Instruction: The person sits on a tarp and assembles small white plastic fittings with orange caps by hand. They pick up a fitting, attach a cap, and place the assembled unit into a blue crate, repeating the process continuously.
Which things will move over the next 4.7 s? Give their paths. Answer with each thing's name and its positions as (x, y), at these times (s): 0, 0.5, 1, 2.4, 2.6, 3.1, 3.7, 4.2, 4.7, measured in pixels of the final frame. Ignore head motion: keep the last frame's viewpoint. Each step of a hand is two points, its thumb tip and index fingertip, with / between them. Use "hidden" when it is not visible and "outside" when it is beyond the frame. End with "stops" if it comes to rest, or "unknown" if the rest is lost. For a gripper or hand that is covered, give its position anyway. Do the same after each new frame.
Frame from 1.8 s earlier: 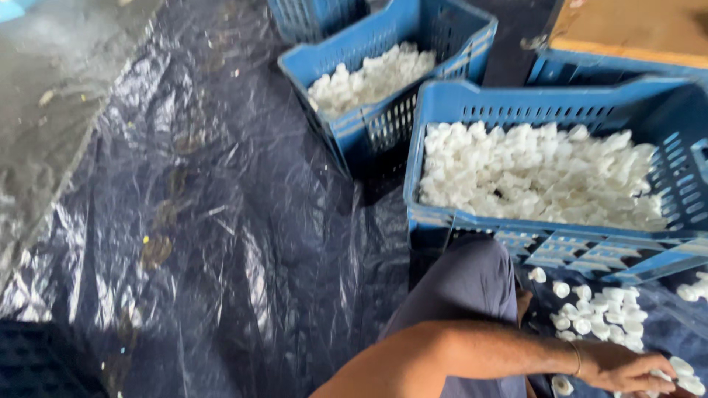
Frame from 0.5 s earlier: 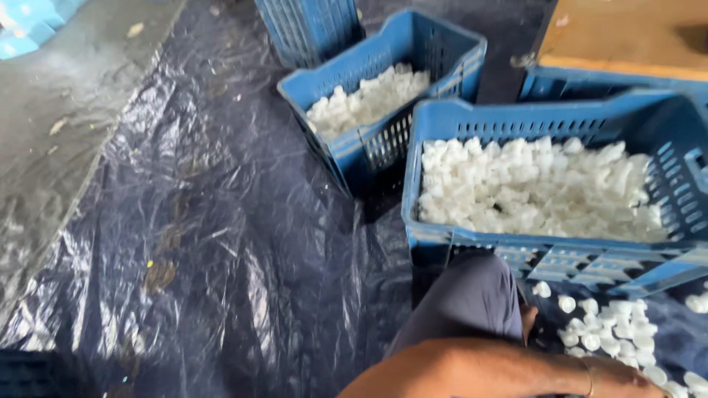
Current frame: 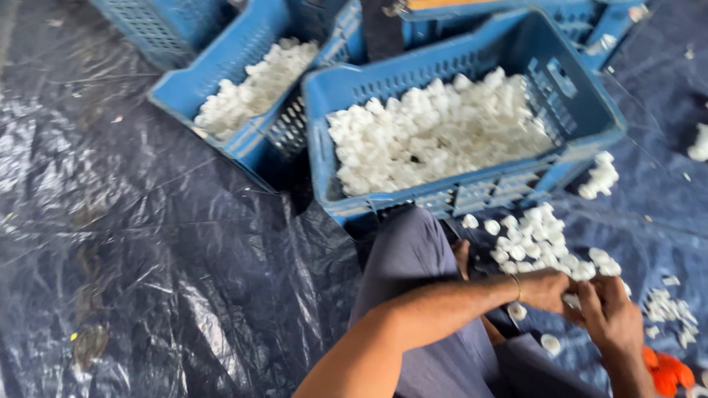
white plastic tap fitting: (573, 300) (572, 291) (567, 296) (561, 294) (616, 294) hidden hidden hidden hidden
white plastic tap body: (604, 165) (604, 165) (604, 165) (604, 165) (604, 165) (604, 165) (604, 165) (608, 149) (647, 232)
left hand: (581, 323)/(582, 302) (584, 316)/(597, 297) (567, 316)/(568, 303) (565, 305)/(557, 290) (575, 294)/(572, 265) (572, 276)/(566, 268) (575, 277)/(571, 272) (576, 253)/(573, 254) (600, 258)/(592, 250)
right hand: (586, 286)/(593, 284) (577, 266)/(584, 263) (574, 279)/(581, 277) (579, 278)/(578, 283) (628, 296)/(634, 283) outside (674, 300)/(696, 291) (566, 165)/(588, 142) (632, 223)/(638, 205)

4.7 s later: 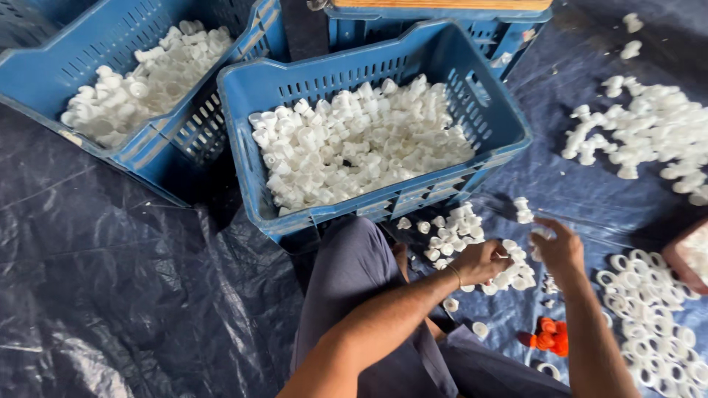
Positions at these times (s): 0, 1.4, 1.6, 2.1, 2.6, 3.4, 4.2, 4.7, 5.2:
white plastic tap body: (539, 239) (493, 261) (494, 263) (498, 267) (488, 274) (488, 299) (490, 298) (491, 271) (481, 272)
orange cap insert: hidden hidden hidden hidden (497, 280) (518, 302) (507, 303) (502, 270) (491, 270)
left hand: (512, 266)/(504, 258) (512, 277)/(495, 253) (512, 281)/(495, 256) (517, 290)/(501, 262) (513, 300)/(511, 283) (503, 320)/(506, 293) (505, 320)/(517, 300) (512, 286)/(515, 266) (492, 270)/(497, 272)
right hand: (531, 234)/(534, 219) (559, 324)/(568, 318) (549, 328)/(558, 319) (543, 313)/(552, 303) (504, 272)/(506, 266) (522, 312)/(525, 301) (514, 311)/(520, 305) (579, 313)/(581, 309) (507, 304)/(501, 299)

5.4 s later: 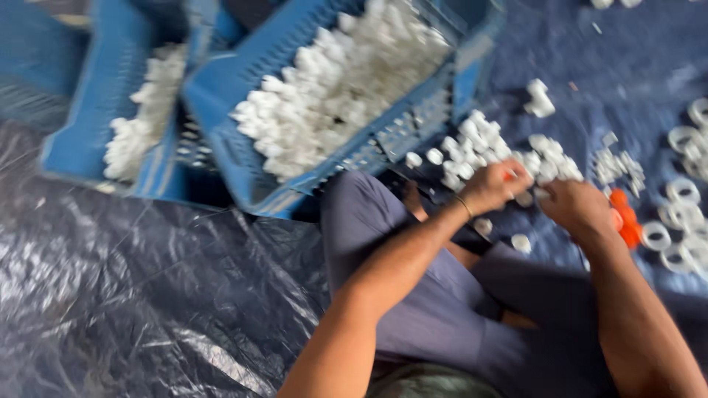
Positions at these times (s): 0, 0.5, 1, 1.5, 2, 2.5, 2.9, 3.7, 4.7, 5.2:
white plastic tap body: (514, 178) (519, 172) (525, 176) (527, 182) (513, 176) (517, 176) (529, 170) (529, 182) (533, 178) (526, 178)
small white plastic cap: (542, 195) (532, 175) (533, 173) (531, 181) (523, 174) (525, 175) (533, 169) hidden hidden hidden
white plastic ring: hidden hidden hidden hidden hidden (680, 194) (601, 152) (534, 177) (535, 179) hidden
left hand: (533, 177)/(528, 176) (534, 173)/(526, 174) (544, 189)/(532, 162) (540, 193)/(539, 171) (530, 185)/(522, 169) (535, 184)/(532, 163) (547, 184)/(539, 159) (519, 188)/(528, 158) (545, 201)/(535, 151) (537, 186)/(526, 145)
right hand: (542, 196)/(541, 182) (539, 179)/(541, 171) (542, 176)/(545, 174) (541, 185)/(539, 179) outside (656, 206)/(684, 198) (597, 156)/(606, 153) (531, 173)/(533, 173) (543, 161)/(541, 180) (524, 177)/(527, 163)

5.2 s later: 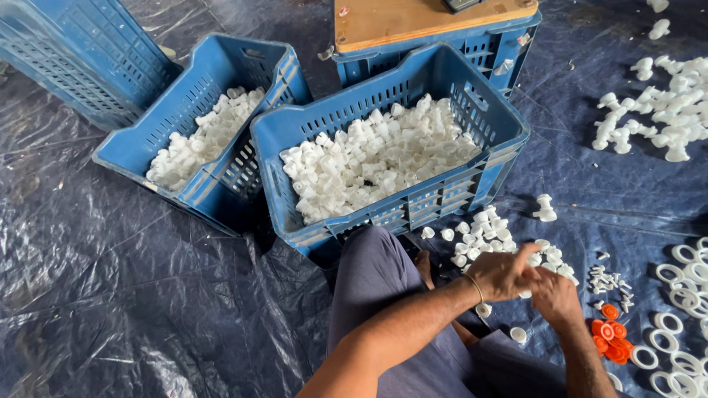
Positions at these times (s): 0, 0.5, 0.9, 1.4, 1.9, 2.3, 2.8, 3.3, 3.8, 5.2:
white plastic tap body: (528, 279) (531, 272) (533, 278) (542, 285) (539, 286) outside outside stops
white plastic tap body: (544, 209) (544, 209) (544, 209) (544, 209) (544, 209) (544, 209) (544, 209) (544, 209) (545, 213) (531, 290)
left hand: (540, 284)/(533, 248) (545, 276)/(533, 250) (546, 289)/(539, 279) (528, 280)/(539, 279) (518, 288)/(522, 262) (522, 296)/(527, 272) (520, 277)/(521, 265) (513, 273)/(511, 262) (517, 257)/(513, 229) (540, 303)/(546, 273)
right hand: (526, 278)/(530, 266) (532, 267)/(534, 263) (545, 267)/(548, 269) (547, 266)/(533, 265) (552, 288)/(559, 289) outside (562, 289)/(569, 278) (561, 289)/(563, 276) (535, 217)/(527, 199) (551, 294)/(555, 287)

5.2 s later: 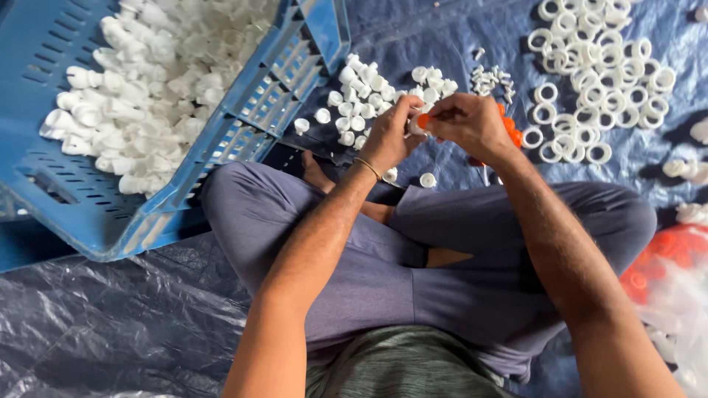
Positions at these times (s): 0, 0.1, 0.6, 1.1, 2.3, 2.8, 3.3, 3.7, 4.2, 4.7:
white plastic tap body: (417, 125) (417, 126) (417, 126) (405, 115) (401, 118) (403, 120) (408, 112) (413, 118) (416, 119) (420, 112)
orange cap insert: (424, 121) (421, 122) (419, 124) (406, 112) (400, 117) (402, 120) (407, 111) hidden hidden hidden
small white plastic cap: hidden hidden hidden hidden (449, 120) (424, 110) (427, 101) (421, 117) (423, 117) (423, 110)
left hand: (427, 137)/(420, 105) (427, 139)/(420, 104) (428, 136)/(420, 104) (418, 126)/(416, 102) (423, 115)/(415, 117) (422, 117)/(415, 118) (425, 116)/(412, 98) (432, 133)/(426, 104) (430, 127)/(427, 108) (427, 126)/(425, 98)
right hand: (431, 126)/(433, 115) (426, 129)/(428, 117) (432, 122)/(425, 113) (501, 84)/(499, 75) (445, 116)/(454, 110) (433, 114)/(428, 105) (437, 103)/(438, 99) (431, 115)/(435, 111) (484, 88)/(489, 74) (510, 80)/(524, 58)

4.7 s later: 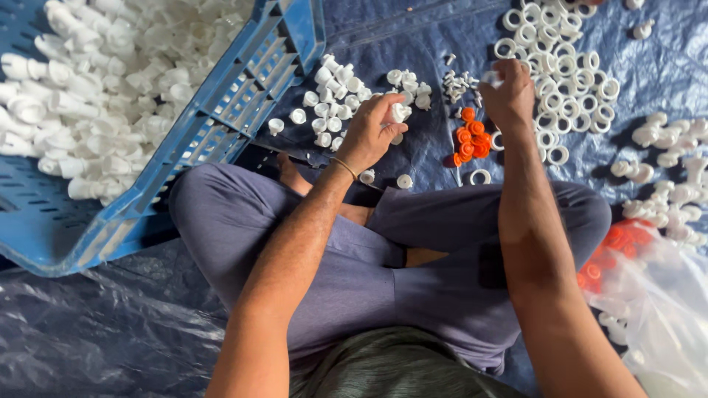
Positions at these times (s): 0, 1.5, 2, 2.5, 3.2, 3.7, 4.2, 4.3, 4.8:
white plastic tap body: (396, 114) (396, 107) (396, 109) (390, 115) (435, 95) hidden hidden hidden hidden
white plastic ring: (491, 78) (410, 108) (400, 107) (395, 113) hidden hidden hidden hidden hidden
left hand: (404, 127)/(402, 100) (396, 126)/(395, 83) (401, 120)/(394, 77) (402, 125)/(387, 79) (388, 123)/(365, 76) (377, 114)/(361, 79) (373, 106)/(374, 99) (383, 117)/(383, 113) (345, 85)/(349, 58)
right hand: (480, 84)/(493, 64) (409, 108)/(410, 113) (406, 110)/(403, 98) (394, 104)/(396, 100) (452, 74)/(434, 92) (592, 62)/(577, 63) (403, 113)/(404, 100) (402, 111)/(401, 97) (401, 116)/(403, 102)

